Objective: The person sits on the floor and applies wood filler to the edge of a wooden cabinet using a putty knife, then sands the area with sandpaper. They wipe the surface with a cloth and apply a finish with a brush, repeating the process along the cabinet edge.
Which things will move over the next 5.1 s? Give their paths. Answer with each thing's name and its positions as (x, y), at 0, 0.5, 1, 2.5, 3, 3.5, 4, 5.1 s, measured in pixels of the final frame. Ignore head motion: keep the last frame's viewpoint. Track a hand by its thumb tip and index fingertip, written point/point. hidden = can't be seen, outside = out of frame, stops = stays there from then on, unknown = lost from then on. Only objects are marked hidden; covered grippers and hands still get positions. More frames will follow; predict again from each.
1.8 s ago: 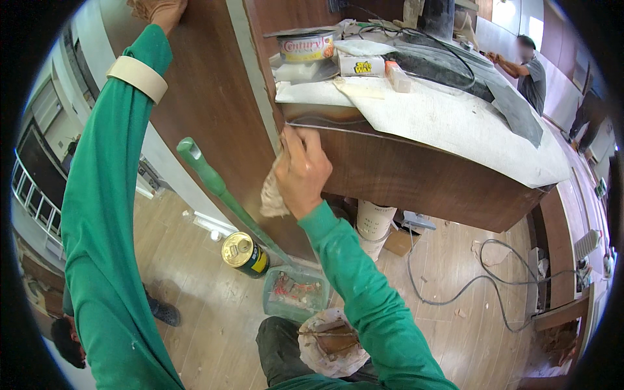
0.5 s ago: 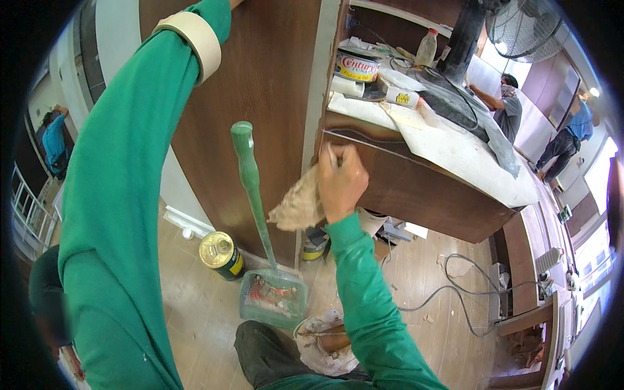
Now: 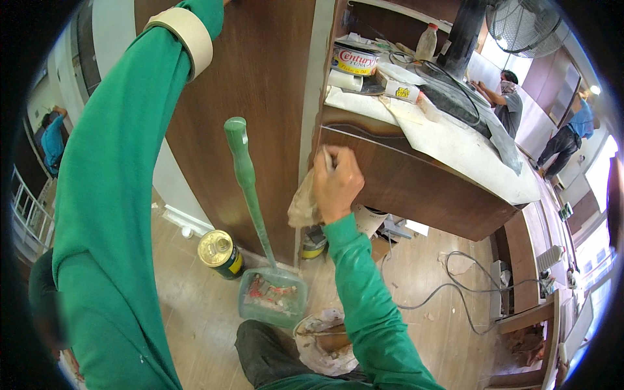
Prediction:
stained beige rag: (304, 205) (291, 200) (350, 266) (296, 295) (329, 233) (345, 203) (322, 249) (210, 325)
left hand: outside outside outside (286, 243)/(289, 239) (321, 198)/(313, 185) (319, 171)/(314, 154) (304, 214)/(304, 205) (179, 297)/(178, 287)
right hand: (323, 148)/(329, 148) (313, 149)/(322, 151) (368, 222)/(373, 218) (366, 259)/(375, 244) (435, 196)/(441, 186) (440, 195)/(442, 188) (439, 193)/(442, 188) (439, 190)/(443, 178)

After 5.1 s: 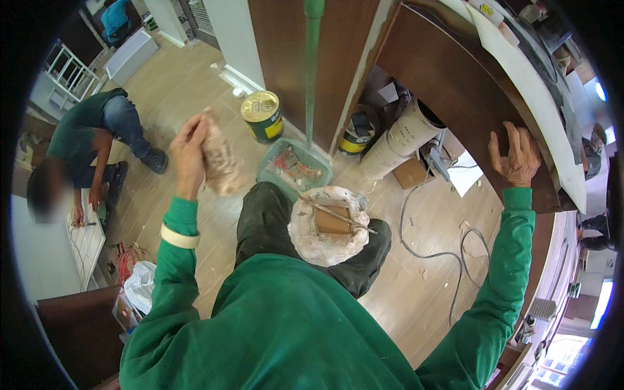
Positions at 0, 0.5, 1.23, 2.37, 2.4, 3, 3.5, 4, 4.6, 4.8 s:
stained beige rag: (220, 161) (280, 194) (343, 168) (345, 122) (352, 120) (385, 105) (380, 108) (357, 111) (330, 118) (329, 119)
left hand: (202, 123)/(206, 115) (273, 147)/(278, 140) (347, 101)/(360, 112) (354, 88)/(353, 84) (357, 85)/(355, 79) (386, 55)/(387, 43) (382, 58)/(383, 52) (364, 65)/(365, 55) (336, 68)/(328, 64) (335, 69)/(327, 64)
right hand: (497, 130)/(505, 119) (285, 170)/(303, 140) (372, 110)/(360, 104) (405, 144)/(405, 148) (404, 149)/(405, 154) (406, 192)/(407, 194) (409, 194)/(409, 195) (452, 141)/(454, 136) outside outside

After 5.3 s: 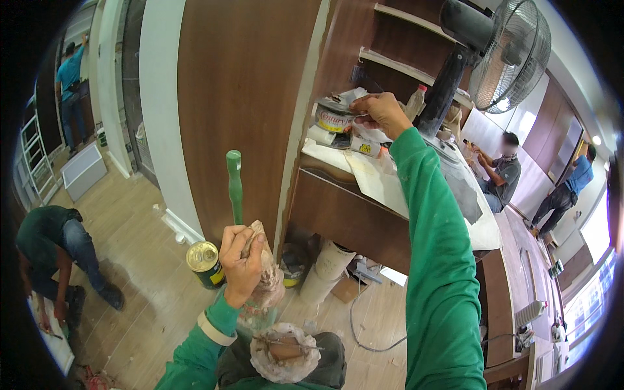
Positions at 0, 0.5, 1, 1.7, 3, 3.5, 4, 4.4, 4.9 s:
stained beige rag: (267, 275) (284, 253) (297, 287) (285, 295) (267, 296) (242, 307) (239, 311) stops
flat metal scraper blade: hidden hidden hidden hidden (301, 247) (303, 207) (304, 197) (305, 205) (305, 203)
worn gray sandpaper sheet: (463, 195) (463, 195) (463, 195) (467, 157) hidden hidden hidden hidden hidden
left hand: (260, 236)/(254, 230) (282, 225)/(285, 220) (292, 231)/(294, 231) (285, 241)/(287, 241) (288, 253)/(289, 253) (259, 270)/(258, 268) (255, 274)/(255, 273) (253, 277)/(252, 276) (254, 278)/(252, 277)
right hand: (354, 103)/(352, 106) (286, 241)/(294, 223) (343, 238)/(357, 218) (480, 161)/(494, 142) (302, 253)/(303, 250) (303, 213)/(309, 207) (305, 205)/(310, 199) (306, 213)/(311, 208) (306, 211)/(311, 208)

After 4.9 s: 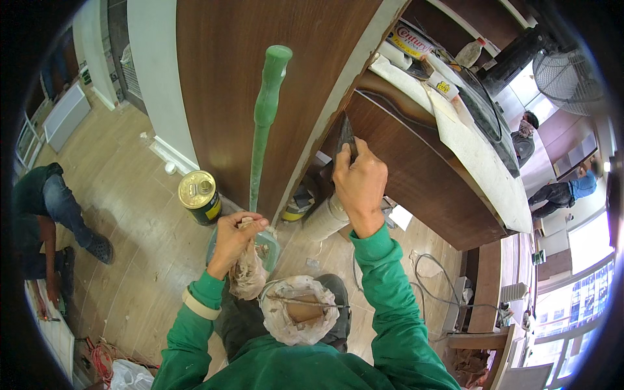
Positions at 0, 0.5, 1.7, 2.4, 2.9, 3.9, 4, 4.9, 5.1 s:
stained beige rag: (248, 267) (249, 267) (253, 242) (248, 251) (248, 258) (251, 250) (256, 247) (244, 266) (239, 274)
flat metal scraper blade: (346, 135) (339, 151) (333, 161) (335, 156) (330, 159) (345, 131) (344, 129) (324, 168) (319, 151)
left hand: (265, 222)/(261, 219) (245, 223)/(247, 219) (237, 214)/(238, 209) (236, 215)/(235, 212) (235, 222)/(236, 220) (238, 220)/(239, 217) (242, 219)/(243, 216) (236, 222)/(236, 220) (230, 228)/(231, 225)
right hand: (347, 144)/(352, 141) (342, 161)/(345, 158) (335, 170)/(340, 163) (332, 164)/(338, 157) (331, 168)/(336, 163) (345, 142)/(350, 135) (344, 139)/(348, 132) (346, 163)/(334, 160) (336, 149)/(326, 146)

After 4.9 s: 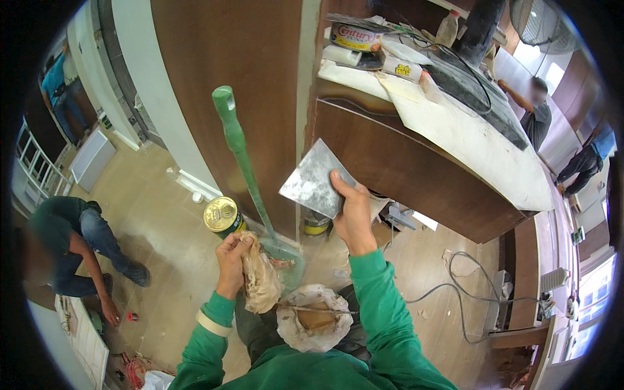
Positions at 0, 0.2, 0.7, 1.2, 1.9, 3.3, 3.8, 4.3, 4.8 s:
stained beige rag: (259, 278) (255, 285) (254, 287) (254, 285) (250, 287) (297, 199) (272, 207) (312, 193) (310, 216)
flat metal scraper blade: (316, 179) (310, 164) (301, 159) (305, 157) (318, 147) (346, 192) (377, 245) (376, 243) (369, 247)
left hand: (249, 238)/(249, 236) (244, 244)/(245, 242) (246, 246)/(246, 244) (248, 244)/(248, 242) (242, 247)/(242, 245) (295, 165)/(289, 157) (305, 180)/(308, 164) (308, 149)/(312, 134) (311, 170)/(311, 164)
right hand: (335, 171)/(325, 170) (325, 159)/(317, 158) (318, 151)/(311, 150) (324, 148)/(314, 147) (321, 156)/(324, 152) (354, 198)/(354, 196) (385, 246)/(384, 248) (387, 239)/(384, 249) (379, 244)/(375, 247)

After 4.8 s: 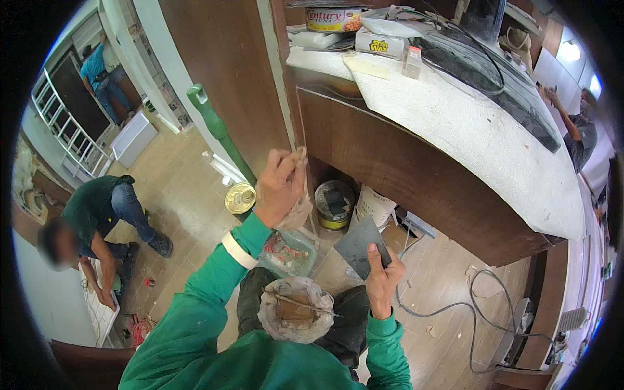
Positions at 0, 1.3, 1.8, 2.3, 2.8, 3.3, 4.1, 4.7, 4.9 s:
stained beige rag: (297, 207) (216, 282) (221, 284) (223, 285) (224, 284) (229, 284) (225, 285) (226, 280) (226, 279)
flat metal scraper blade: (362, 248) (305, 158) (302, 152) (302, 148) (302, 147) (310, 160) (302, 143) (300, 126) (300, 122)
left hand: (303, 160)/(302, 154) (207, 245)/(204, 243) (213, 248)/(210, 244) (216, 251)/(212, 247) (218, 250)/(215, 245) (219, 245)/(216, 243) (212, 256)/(208, 250) (212, 252)/(208, 245) (213, 250)/(210, 242)
right hand: (371, 247)/(369, 248) (307, 171)/(308, 159) (306, 167)/(307, 154) (307, 166)/(308, 151) (305, 165)/(306, 149) (314, 173)/(315, 161) (305, 158)/(304, 145) (306, 142)/(305, 128) (305, 138)/(305, 125)

